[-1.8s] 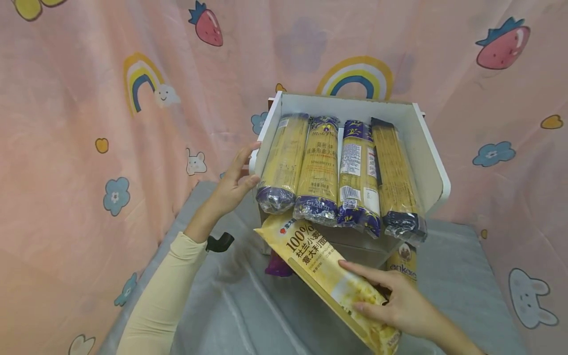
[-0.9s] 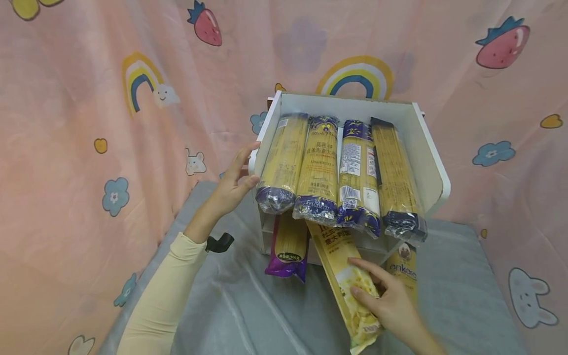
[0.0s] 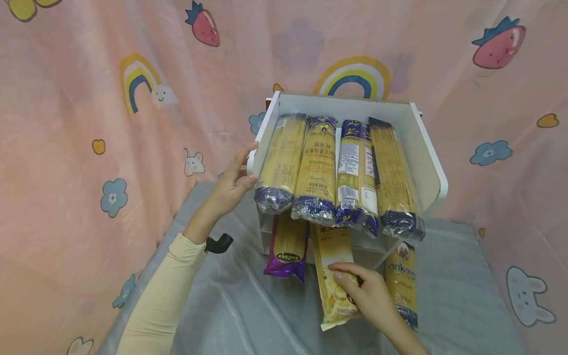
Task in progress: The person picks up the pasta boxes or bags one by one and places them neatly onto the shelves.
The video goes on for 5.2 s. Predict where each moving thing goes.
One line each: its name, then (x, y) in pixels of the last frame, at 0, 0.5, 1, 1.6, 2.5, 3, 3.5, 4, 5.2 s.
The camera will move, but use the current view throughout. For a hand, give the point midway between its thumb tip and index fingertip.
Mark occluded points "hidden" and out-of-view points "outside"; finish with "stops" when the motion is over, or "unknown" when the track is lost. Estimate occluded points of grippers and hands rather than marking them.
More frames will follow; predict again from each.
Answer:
right hand: (338, 268) (329, 280) (330, 274) (328, 260) (368, 267) (421, 270) (411, 282) (407, 282) (414, 275)

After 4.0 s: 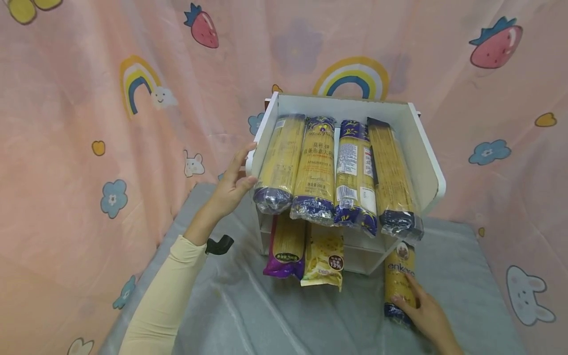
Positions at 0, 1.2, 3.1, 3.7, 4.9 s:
blue-ended Ankara spaghetti bag: (399, 269) (402, 263) (485, 197) (422, 228) (336, 290)
right hand: (407, 281) (414, 275) (518, 230) (473, 256) (383, 303)

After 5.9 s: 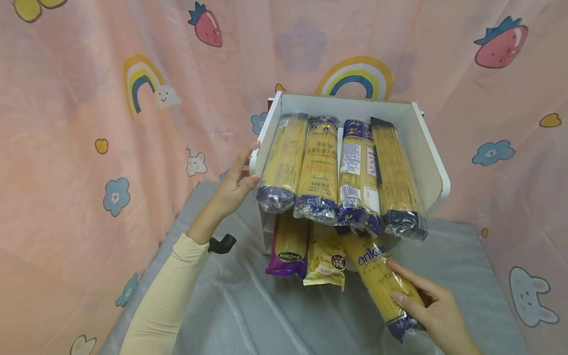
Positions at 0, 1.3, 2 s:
blue-ended Ankara spaghetti bag: (372, 258) (366, 250) (363, 243)
right hand: (398, 275) (371, 272) (367, 274)

